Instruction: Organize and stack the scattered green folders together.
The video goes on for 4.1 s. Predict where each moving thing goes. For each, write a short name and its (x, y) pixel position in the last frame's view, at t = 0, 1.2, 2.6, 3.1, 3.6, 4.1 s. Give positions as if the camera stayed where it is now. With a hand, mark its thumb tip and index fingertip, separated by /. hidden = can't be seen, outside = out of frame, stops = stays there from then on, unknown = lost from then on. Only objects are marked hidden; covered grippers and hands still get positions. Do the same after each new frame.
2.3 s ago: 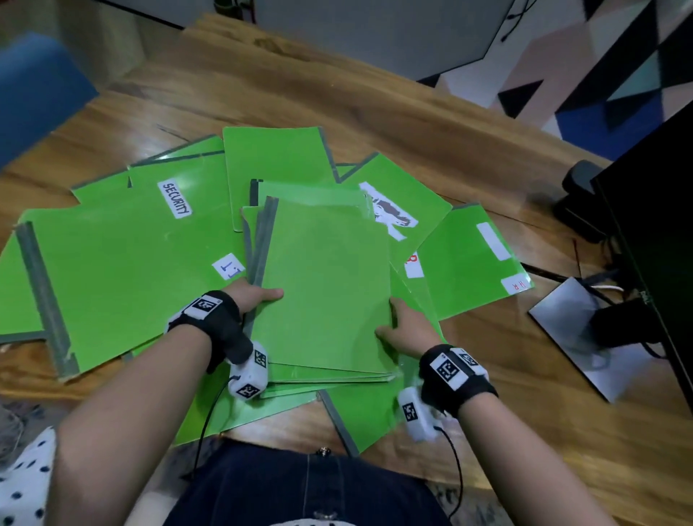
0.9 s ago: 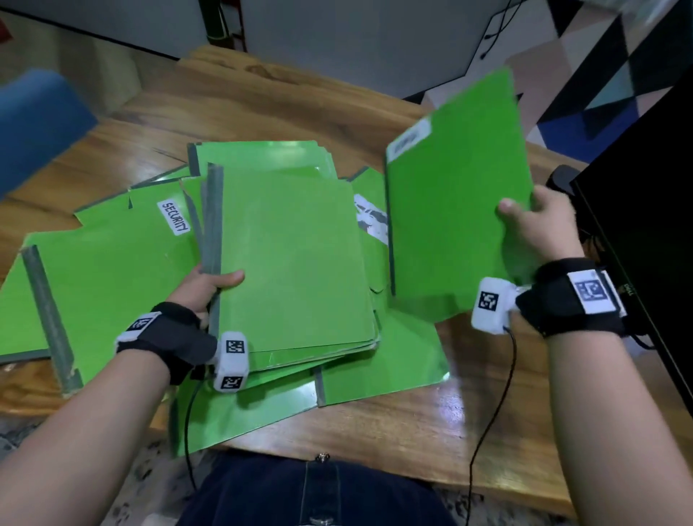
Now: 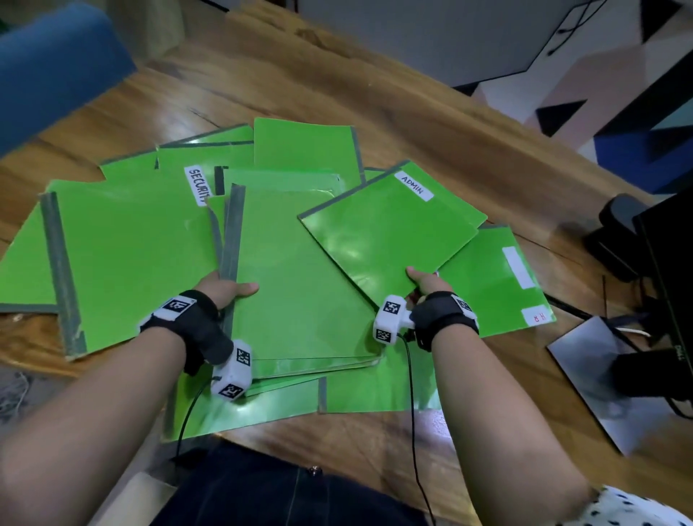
stack of green folders: (298, 280) (315, 294) (308, 294) stops
green folder labeled ADMIN: (390, 233) (350, 319) (311, 302) stops
green folder with red HR label: (384, 380) (384, 380) (421, 320) (510, 256) (461, 280) (461, 276)
green folder with blank white label: (493, 282) (493, 282) (493, 282) (493, 282) (493, 282) (509, 249)
left hand: (260, 287)/(231, 283) (279, 273)/(237, 282) (272, 292)/(233, 291) stops
right hand: (403, 268)/(412, 285) (419, 341)/(418, 344) (441, 313)/(462, 305) (529, 279)/(541, 299) (461, 341)/(462, 306) (456, 321)/(460, 326)

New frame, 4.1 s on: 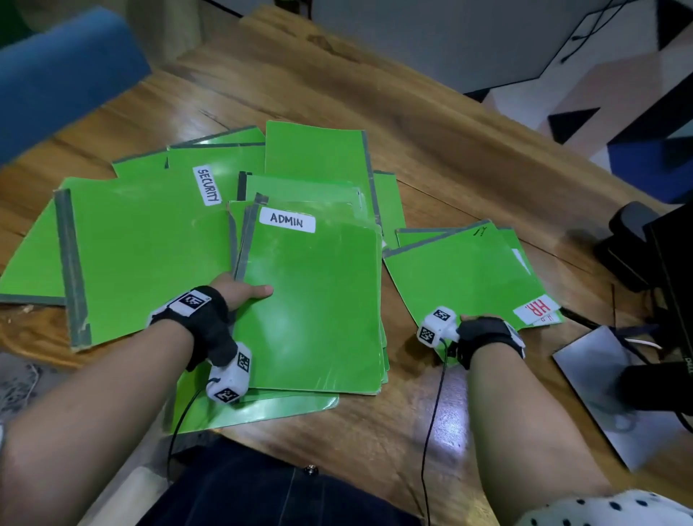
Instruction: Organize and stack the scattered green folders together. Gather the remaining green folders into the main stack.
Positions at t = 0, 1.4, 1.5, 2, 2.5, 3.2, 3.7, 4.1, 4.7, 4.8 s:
stack of green folders: (309, 295) (316, 300) (311, 301) (345, 284) (435, 305) (430, 337) stops
green folder with red HR label: (463, 280) (319, 306) (313, 307) (346, 296) (435, 311) (432, 343) stops
green folder with black scribble: (316, 154) (316, 154) (316, 154) (316, 154) (316, 154) (316, 154) (316, 154) (289, 235) (285, 258) (282, 268)
green folder labeled I.T: hidden hidden hidden (238, 295) (238, 295) (304, 311) (322, 363) (316, 379) stops
left hand: (274, 289)/(232, 281) (286, 284)/(247, 288) (284, 285)/(245, 287) (321, 281)/(269, 246) (366, 283)/(342, 268) (321, 348)/(300, 301) (312, 311)/(311, 298) (287, 322)/(287, 283) (282, 333)/(282, 282) (271, 349)/(280, 293)
right hand: (458, 326)/(462, 331) (371, 325)/(383, 300) (351, 323)/(373, 296) (399, 284)/(399, 298) (487, 309)/(493, 313) (480, 342)/(492, 362) (479, 342)/(489, 363) (480, 343)/(494, 364) (480, 344)/(492, 365) (482, 339)/(492, 362)

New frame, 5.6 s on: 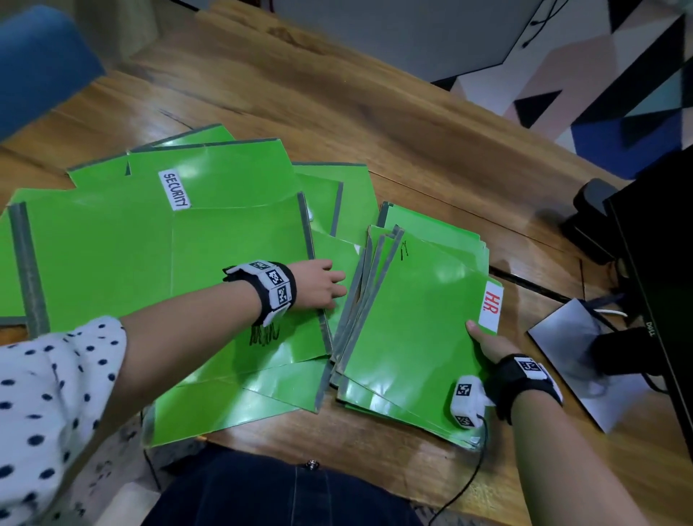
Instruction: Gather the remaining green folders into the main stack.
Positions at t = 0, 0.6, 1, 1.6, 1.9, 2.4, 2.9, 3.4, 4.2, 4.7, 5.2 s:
stack of green folders: (417, 325) (418, 327) (418, 326) (418, 359) (434, 357) (445, 332) (450, 317) (450, 336) (410, 329) stops
green folder with red HR label: (419, 329) (420, 330) (420, 330) (430, 355) (444, 352) (451, 338) (456, 340) (458, 343) hidden hidden hidden
green folder with black scribble: (247, 277) (239, 275) (251, 271) (359, 298) (367, 251) (342, 360) (351, 376) (385, 330) (402, 344) (401, 352) (404, 357)
green folder labeled I.T: (287, 380) (289, 379) (278, 376) (446, 359) (486, 176) (395, 258) (426, 294) hidden hidden hidden hidden
green folder labeled SECURITY: (103, 266) (103, 266) (103, 266) (103, 266) (103, 266) (103, 266) (103, 266) (103, 266) (116, 270) (182, 294) (207, 293)
left hand: (308, 310)/(322, 305) (307, 317)/(322, 319) (322, 297)/(343, 299) (376, 215)/(380, 183) (354, 164)/(344, 161) (292, 282)/(280, 258) (327, 277)/(329, 254) (340, 261)/(327, 233) (264, 288)/(220, 248) (304, 310)/(279, 280) (169, 306)/(105, 304)
right hand: (461, 322)/(473, 344) (466, 325)/(479, 345) (465, 326)/(479, 344) (455, 333)/(467, 353) (453, 333)/(463, 352) (455, 333)/(468, 352) (457, 335)/(466, 352) (460, 329)/(462, 345) (448, 327)/(476, 351) stops

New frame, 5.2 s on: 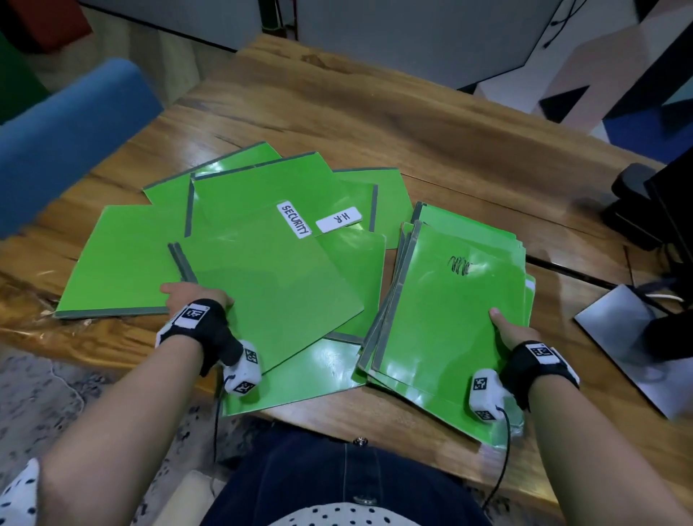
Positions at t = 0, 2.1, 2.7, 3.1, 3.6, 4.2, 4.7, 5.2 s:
stack of green folders: (453, 321) (452, 323) (477, 335) (486, 325) (450, 325) (444, 324) (432, 319) (433, 318)
green folder with black scribble: (453, 325) (454, 325) (490, 320) (495, 321) hidden hidden hidden hidden
green folder labeled SECURITY: (265, 284) (414, 260) (408, 319) (411, 307) (443, 314) (451, 324) (435, 316) (433, 313)
green folder with H.R side label: (265, 193) (265, 193) (265, 193) (265, 193) (265, 193) (265, 193) (277, 194) (282, 195)
left hand: (232, 298)/(179, 298) (363, 265)/(365, 257) (326, 286)/(325, 284) (323, 263)/(317, 265) (363, 267)/(366, 266) (384, 248)/(372, 273) (272, 260)/(254, 243) (271, 248)/(269, 246)
right hand: (490, 309)/(514, 337) (492, 315)/(509, 338) (498, 322)/(507, 342) (499, 325)/(507, 341) (511, 307)/(511, 330) (484, 317)/(496, 335) (475, 313)/(488, 333) (475, 312)/(490, 334)

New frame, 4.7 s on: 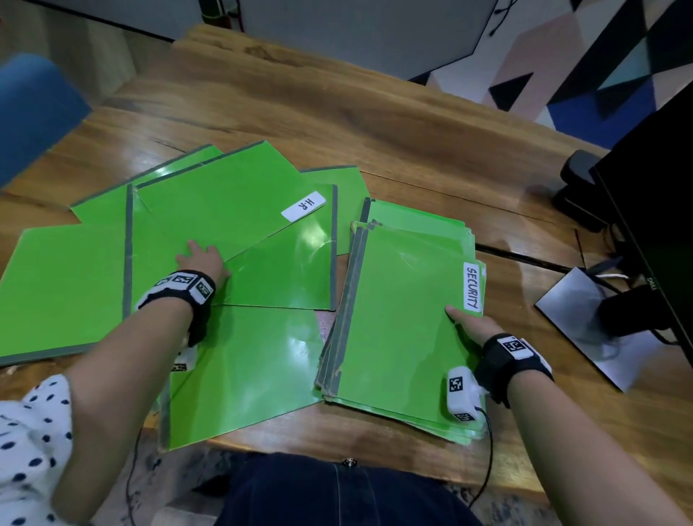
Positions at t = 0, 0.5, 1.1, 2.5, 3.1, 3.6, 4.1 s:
green folder with H.R side label: (227, 204) (232, 205) (262, 247) (276, 182) (276, 261) (263, 271) (274, 269)
plain green folder: (284, 266) (284, 266) (284, 266) (284, 266) (298, 182) (290, 188) (295, 162)
left hand: (229, 276)/(207, 258) (226, 263)/(224, 260) (286, 296)/(275, 278) (256, 148)/(276, 153) (326, 263)/(348, 254) (313, 273)/(333, 272) (320, 239)/(329, 236)

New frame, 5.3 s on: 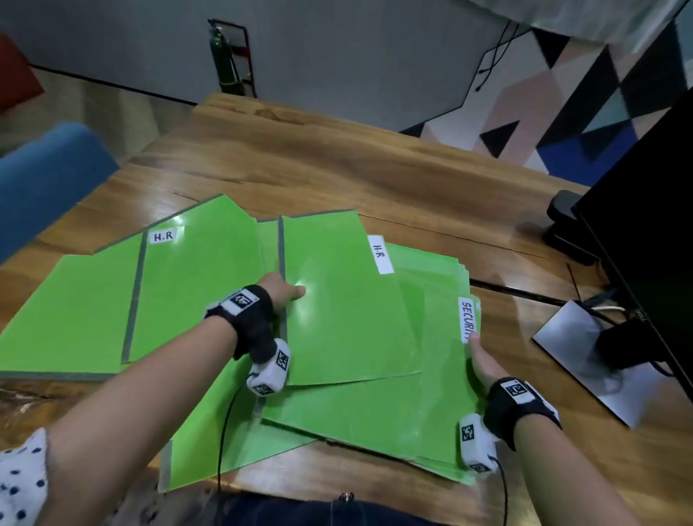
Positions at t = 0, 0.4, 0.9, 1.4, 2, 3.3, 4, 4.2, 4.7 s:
stack of green folders: (428, 363) (436, 367) (410, 360) (407, 355) (405, 355) (405, 354) (401, 359) (423, 377) (428, 370)
green folder with H.R side label: (344, 298) (343, 363) (406, 357) (410, 355) (409, 352) (407, 352) (403, 359) (435, 360) (439, 359)
plain green folder: (346, 412) (413, 341) hidden hidden hidden hidden hidden hidden hidden
green folder with H.R corner label: (197, 277) (197, 277) (197, 277) (189, 293) (240, 318) (112, 325) (212, 280) (249, 371) (317, 346)
plain green folder: (70, 314) (70, 314) (70, 314) (70, 314) (70, 314) outside (140, 254) (257, 239) (351, 430)
left hand: (306, 289)/(280, 285) (297, 338)/(278, 330) (371, 344)/(334, 317) (268, 323)/(225, 300) (215, 336)/(161, 321) (149, 352)/(126, 361) (240, 286)/(227, 289) (284, 325)/(268, 320) (302, 329)/(282, 309)
right hand: (471, 330)/(462, 350) (470, 332)/(468, 349) (459, 329)/(463, 347) (439, 343)/(467, 359) (436, 344)/(461, 363) (428, 343)/(458, 366) (434, 344)/(457, 368) (452, 331)/(457, 363) (455, 336)/(459, 362)

